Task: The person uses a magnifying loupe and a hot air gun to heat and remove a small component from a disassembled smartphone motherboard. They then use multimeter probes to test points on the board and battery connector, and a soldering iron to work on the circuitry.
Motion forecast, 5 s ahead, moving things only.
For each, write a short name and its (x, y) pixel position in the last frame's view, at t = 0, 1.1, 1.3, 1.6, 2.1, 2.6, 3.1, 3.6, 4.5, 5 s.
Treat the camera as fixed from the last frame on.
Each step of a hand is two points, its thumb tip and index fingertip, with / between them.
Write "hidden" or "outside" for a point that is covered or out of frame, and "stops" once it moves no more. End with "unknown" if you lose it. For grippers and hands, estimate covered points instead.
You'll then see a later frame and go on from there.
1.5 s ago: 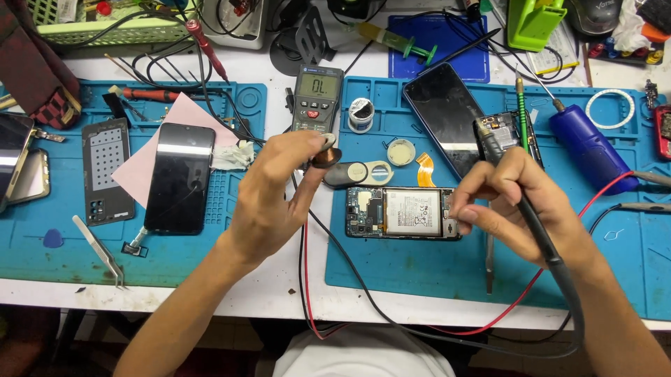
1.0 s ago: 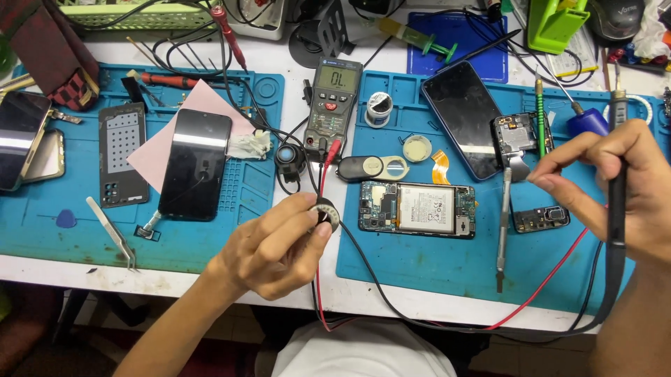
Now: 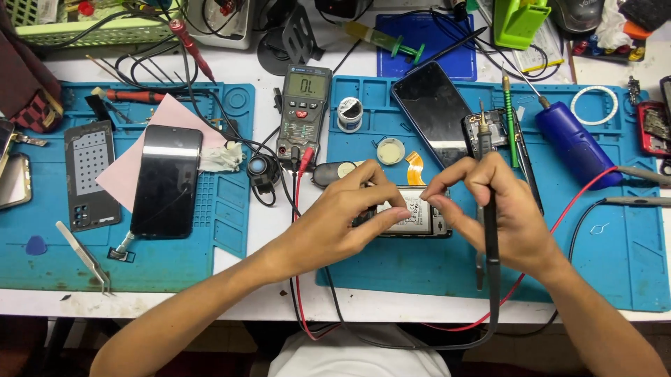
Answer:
black soldering iron: (490, 209) (470, 208) (490, 201) (477, 200) (548, 168) (583, 167) (479, 210) (429, 215) (463, 214) (449, 215)
opened smartphone with exposed motherboard and battery: (409, 213) (409, 213) (409, 213) (409, 213) (409, 213) (409, 213) (409, 213) (394, 211) (402, 222) (399, 220)
left hand: (406, 215)/(404, 220) (386, 214)/(384, 222) (382, 211)/(383, 215) (394, 244)/(395, 247) (384, 240)/(390, 250) (353, 211)/(362, 230) (367, 214)/(372, 236) (351, 196)/(355, 216) (368, 214)/(364, 232) (372, 219)/(368, 237)
right hand: (436, 203)/(480, 203) (415, 219)/(457, 223) (431, 203)/(477, 210) (423, 211)/(467, 214) (487, 166)/(531, 175) (522, 127)/(548, 167) (418, 214)/(464, 220) (397, 251)/(421, 206) (409, 230)/(454, 224) (395, 228)/(437, 226)

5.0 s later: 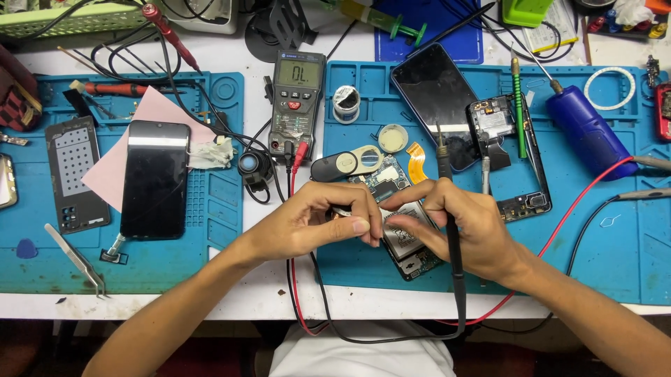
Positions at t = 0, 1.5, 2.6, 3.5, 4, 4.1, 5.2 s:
black soldering iron: (451, 215) (444, 217) (423, 221) (437, 229) (434, 223) stops
folding magnifying loupe: (347, 163) (347, 163) (358, 206) (359, 215) (366, 216) stops
left hand: (368, 225)/(364, 243) (374, 217)/(380, 216) (358, 220)/(359, 216) (362, 192)/(356, 195) (370, 175)/(366, 180) (372, 176)/(368, 180) (376, 176)/(370, 184)
right hand: (394, 229)/(439, 227) (400, 209)/(430, 234) (386, 217)/(410, 219) (392, 234)/(422, 234) (390, 229)/(422, 230) stops

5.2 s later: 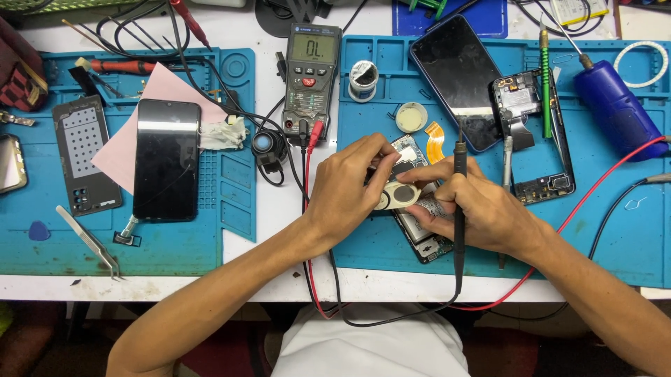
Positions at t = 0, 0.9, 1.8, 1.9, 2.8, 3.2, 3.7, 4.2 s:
black soldering iron: (459, 201) (510, 179) (486, 186) (486, 176) (475, 152) (467, 136) (455, 131) (451, 132)
folding magnifying loupe: (388, 196) (368, 217) stops
left hand: (396, 155)/(389, 164) (388, 176)/(392, 176) (400, 182)/(407, 183) (366, 148)/(373, 146) (345, 150)/(353, 148) (344, 149)/(355, 139) (344, 149)/(353, 141) (345, 151)/(353, 144)
right hand: (411, 215)/(447, 210) (450, 184)/(488, 198) (422, 187)/(466, 206) (427, 174)/(463, 192) (419, 139)/(410, 123) (412, 136)/(413, 125) (408, 131)/(406, 127) (403, 134)/(398, 128)

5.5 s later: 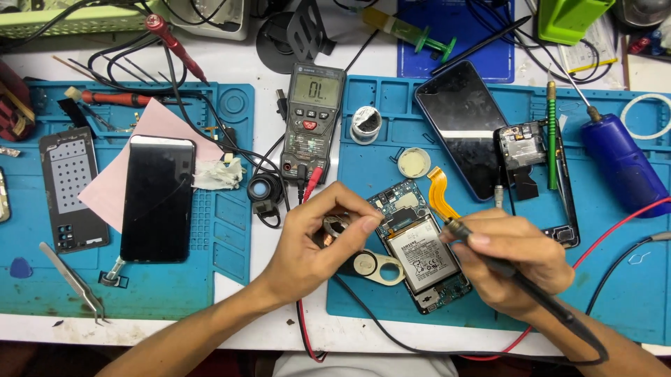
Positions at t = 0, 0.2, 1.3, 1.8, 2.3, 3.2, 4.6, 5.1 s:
black soldering iron: (503, 269) (490, 281) (482, 271) (485, 272) (481, 277) (509, 247) (494, 256) (492, 257)
small copper wire spool: (331, 230) (340, 229) (342, 224) (343, 224) (344, 226) hidden hidden hidden
left hand: (372, 221)/(377, 221) (375, 225)/(375, 229) (378, 221)/(377, 227) (377, 224)/(381, 229) (382, 229)/(386, 232) (389, 234)/(382, 233) (365, 233)/(383, 236) (370, 231)/(387, 232)
right hand: (459, 247)/(468, 240) (446, 264)/(451, 246) (446, 256)/(457, 246) (453, 259)/(465, 248) (450, 271)/(445, 251) (465, 235)/(463, 218) (449, 249)/(451, 238) (446, 250)/(449, 239)

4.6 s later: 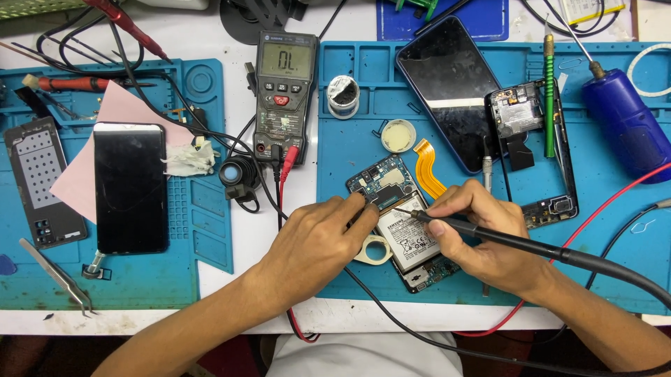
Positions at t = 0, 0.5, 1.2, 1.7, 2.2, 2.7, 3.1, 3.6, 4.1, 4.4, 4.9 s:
black soldering iron: (482, 232) (480, 234) (466, 242) (465, 241) (465, 243) (470, 241) (470, 242) (468, 242) stops
left hand: (347, 214)/(365, 217) (352, 211)/(368, 212) (349, 211)/(367, 212) (349, 212)/(367, 212) (351, 210)/(368, 209) (349, 211)/(367, 211) (351, 211)/(367, 212) (353, 211)/(368, 209) (351, 210)/(368, 209) (357, 216)/(376, 206) (358, 217)/(377, 207)
right hand: (434, 226)/(438, 215) (432, 228)/(435, 216) (420, 232)/(421, 223) (419, 232)/(419, 220) (419, 232)/(420, 220) (422, 231)/(426, 220) (421, 232)/(423, 219) (418, 233)/(423, 220) (418, 233)/(423, 221) (418, 225)/(419, 221) (418, 226)/(421, 222)

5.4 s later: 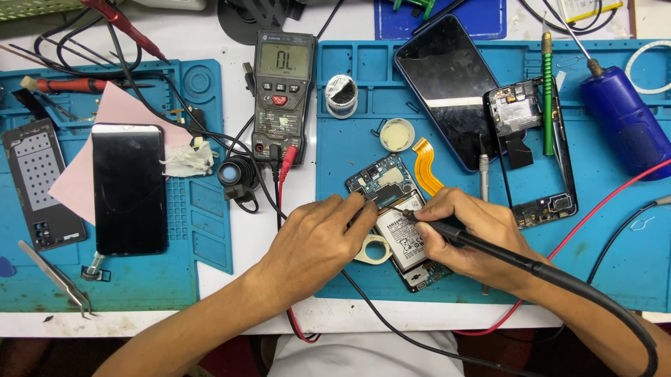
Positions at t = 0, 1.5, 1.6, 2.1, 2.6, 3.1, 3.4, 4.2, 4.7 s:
black soldering iron: (470, 239) (432, 264) (420, 270) (538, 200) (498, 204) (500, 208) (512, 203) (508, 207) (471, 217)
folding magnifying loupe: (371, 249) (371, 249) (366, 253) (467, 216) (447, 191) (448, 194) (463, 195) (464, 216) (420, 200)
left hand: (356, 215)/(374, 207) (371, 226)/(356, 223) (367, 227)/(355, 220) (373, 236)/(361, 227) (377, 235)/(366, 230) (378, 233)/(365, 231) (377, 234)/(364, 231) (378, 234)/(365, 231) (360, 233)/(360, 236)
right hand: (420, 222)/(421, 218) (378, 278)/(411, 257) (371, 275)/(400, 258) (493, 204)/(520, 179) (434, 203)/(479, 184) (443, 203)/(486, 195) (472, 179)/(492, 185) (461, 196)/(491, 192) (431, 213)/(465, 205)

